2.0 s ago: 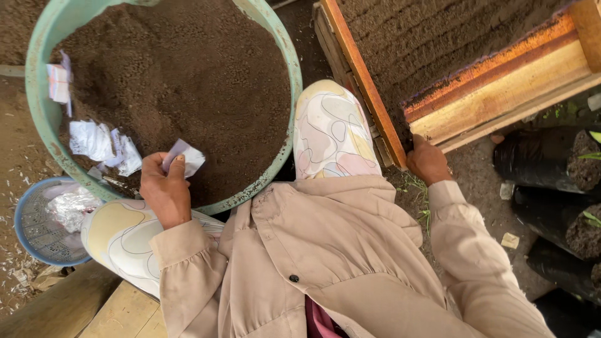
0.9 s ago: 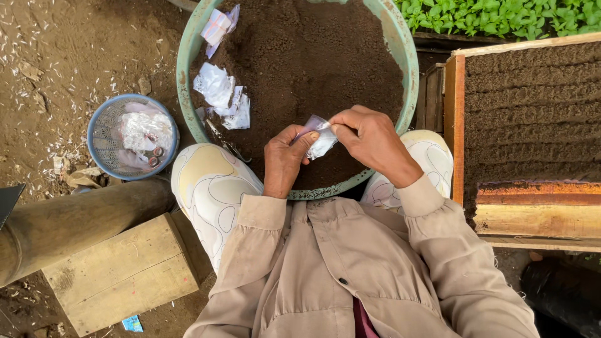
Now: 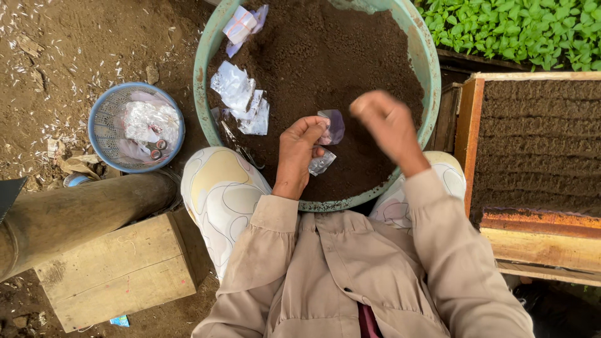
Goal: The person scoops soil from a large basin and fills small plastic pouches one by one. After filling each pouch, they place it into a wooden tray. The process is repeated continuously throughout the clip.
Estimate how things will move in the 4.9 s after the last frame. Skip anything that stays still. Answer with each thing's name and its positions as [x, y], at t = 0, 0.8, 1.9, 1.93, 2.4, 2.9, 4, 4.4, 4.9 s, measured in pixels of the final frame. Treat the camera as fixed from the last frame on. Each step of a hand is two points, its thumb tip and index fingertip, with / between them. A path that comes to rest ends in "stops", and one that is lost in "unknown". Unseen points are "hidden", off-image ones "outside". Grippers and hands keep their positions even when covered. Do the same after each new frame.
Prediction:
small translucent plastic pouch: [330, 127] [323, 106] [319, 116] [315, 116] [295, 105] [301, 112] [498, 236] [479, 220] hidden
small translucent plastic pouch: [322, 163] [322, 163] [322, 163] [322, 163] [322, 163] [322, 163] [312, 162] [330, 167] [347, 161]
left hand: [323, 127]/[327, 123] [315, 108]/[318, 104] [293, 112]/[299, 103] [292, 111]/[299, 102] [280, 104]/[279, 92] [294, 112]/[297, 102] [301, 172]/[295, 168] [313, 169]/[310, 162] [338, 155]/[339, 152]
right hand: [359, 103]/[355, 103] [343, 35]/[336, 42] [324, 103]/[321, 98] [322, 102]/[319, 97] [319, 104]/[311, 92] [308, 103]/[300, 93] [492, 235]/[498, 230] [485, 215]/[492, 208] [482, 208]/[488, 206]

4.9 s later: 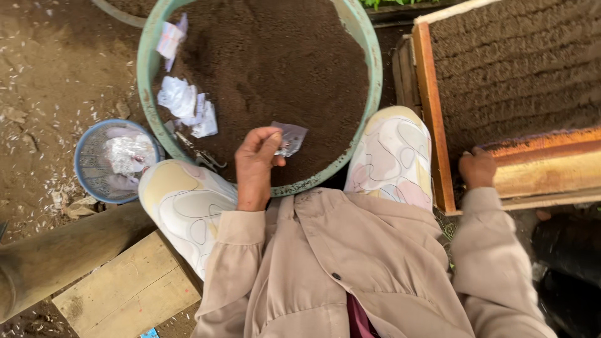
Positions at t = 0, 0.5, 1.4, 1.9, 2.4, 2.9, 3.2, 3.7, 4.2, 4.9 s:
small translucent plastic pouch: [288, 139] [289, 127] [253, 113] [249, 96] [247, 100] [249, 111] [244, 102] [231, 101] [227, 106] [254, 102]
left hand: [278, 136]/[278, 132] [284, 122]/[286, 120] [249, 113]/[255, 107] [248, 98]/[250, 96] [251, 107]/[249, 110] [238, 104]/[232, 92] [221, 106]/[226, 94] [215, 105]/[218, 92] [224, 104]/[231, 94] [257, 114]/[262, 102]
right hand: [465, 154]/[473, 150] [311, 123]/[300, 116] [314, 90]/[333, 91] [275, 35]/[269, 53] [214, 18]/[216, 36] [241, 87]/[235, 83] [249, 89]/[245, 88] [243, 96]/[231, 76] [227, 91]/[213, 83] [243, 106]/[247, 92]

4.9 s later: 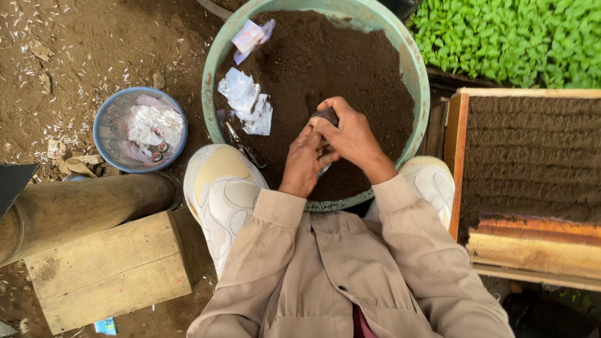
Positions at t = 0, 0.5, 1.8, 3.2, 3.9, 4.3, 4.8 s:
small translucent plastic pouch: [325, 118] [515, 214] hidden hidden hidden hidden hidden
small translucent plastic pouch: [324, 168] [323, 166] [365, 163] [295, 94] [282, 102] [302, 121] [343, 135]
left hand: [318, 130]/[323, 119] [316, 167]/[302, 152] [352, 160]/[352, 154] [286, 105]/[292, 103] [276, 105]/[282, 106] [295, 119]/[301, 118] [337, 131]/[337, 132]
right hand: [316, 120]/[321, 108] [514, 214]/[518, 205] [385, 160]/[378, 140] [275, 22]/[281, 23] [320, 87]/[318, 82] [376, 97]/[371, 92] [383, 96]/[375, 103]

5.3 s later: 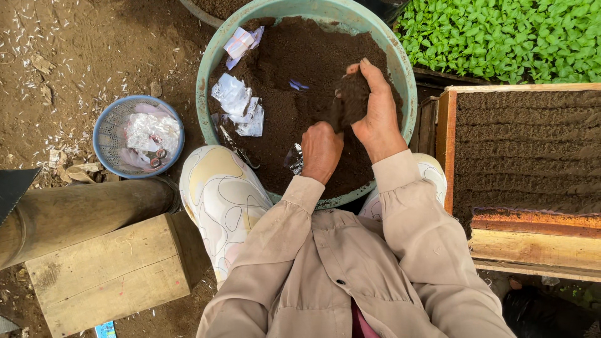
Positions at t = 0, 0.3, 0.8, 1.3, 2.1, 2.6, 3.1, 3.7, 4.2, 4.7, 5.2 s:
small translucent plastic pouch: [338, 137] [338, 140] [341, 136] [313, 124] [318, 131] [374, 131] [498, 235] hidden hidden hidden hidden
small translucent plastic pouch: [294, 159] [294, 159] [294, 159] [294, 159] [294, 159] [294, 159] [306, 160] [317, 153] [319, 152] [329, 147] [328, 142]
left hand: [338, 135]/[327, 142] [332, 135]/[326, 126] [326, 132]/[323, 124] [299, 123]/[299, 110] [314, 128]/[316, 121] [293, 136]/[294, 127] [294, 156]/[292, 155] [304, 153]/[298, 151] [309, 153]/[309, 147] [318, 143]/[321, 140] [323, 145]/[328, 146]
right hand: [365, 61]/[355, 71] [352, 77]/[346, 84] [345, 129]/[339, 123] [329, 135]/[325, 119] [336, 116]/[324, 106] [370, 131]/[374, 118] [496, 237]/[500, 228] [461, 248]/[467, 243] [486, 197]/[488, 188] [343, 145]/[337, 144] [324, 156]/[326, 155]

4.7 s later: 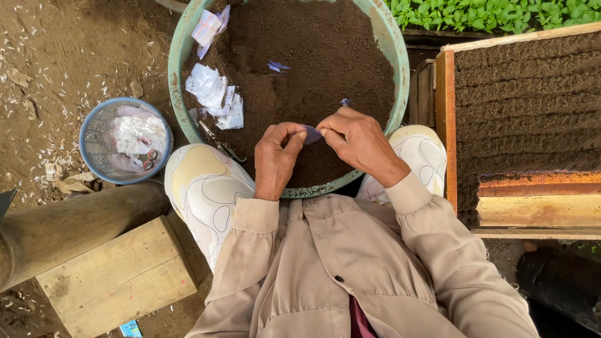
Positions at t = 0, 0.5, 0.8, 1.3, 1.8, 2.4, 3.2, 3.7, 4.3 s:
small translucent plastic pouch: [310, 134] [309, 128] [292, 131] [274, 123] [276, 125] [278, 129] [297, 128] [314, 118] [311, 126]
purple plastic scraps: [278, 67] [278, 67] [278, 67] [278, 67] [282, 27] [272, 39] stops
crumpled silvery plastic scrap: [345, 102] [345, 102] [326, 88] [297, 64] [282, 42] [266, 17] stops
left hand: [300, 131]/[303, 127] [308, 131]/[313, 132] [288, 129]/[293, 125] [271, 123]/[277, 121] [274, 125]/[281, 124] [273, 127]/[281, 125] [291, 127]/[296, 125] [310, 117]/[313, 117] [309, 129]/[310, 138]
right hand: [325, 130]/[318, 130] [307, 144]/[309, 143] [333, 107]/[338, 92] [285, 69]/[291, 53] [279, 35]/[280, 24] [331, 109]/[327, 94] [343, 107]/[348, 103] [341, 59]/[327, 74] [316, 66]/[310, 79]

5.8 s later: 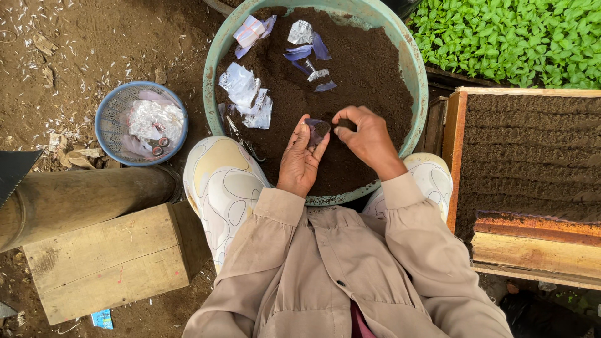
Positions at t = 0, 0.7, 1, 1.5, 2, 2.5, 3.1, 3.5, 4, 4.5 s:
small translucent plastic pouch: [316, 131] [317, 131] [318, 132] [332, 133] [481, 171] [481, 248] hidden hidden hidden hidden
left hand: [304, 128]/[306, 118] [309, 126]/[308, 118] [309, 130]/[308, 124] [327, 137]/[327, 126] [274, 129]/[264, 113] [260, 122]/[257, 118] [267, 122]/[265, 119] [269, 124]/[266, 122] stops
right hand: [338, 130]/[335, 119] [338, 133]/[333, 115] [339, 128]/[332, 117] [325, 132]/[332, 116] [480, 171]/[492, 157] [481, 254]/[483, 245] [472, 246]/[472, 241] [471, 250]/[471, 246] [470, 250]/[471, 256] [467, 236]/[469, 230]

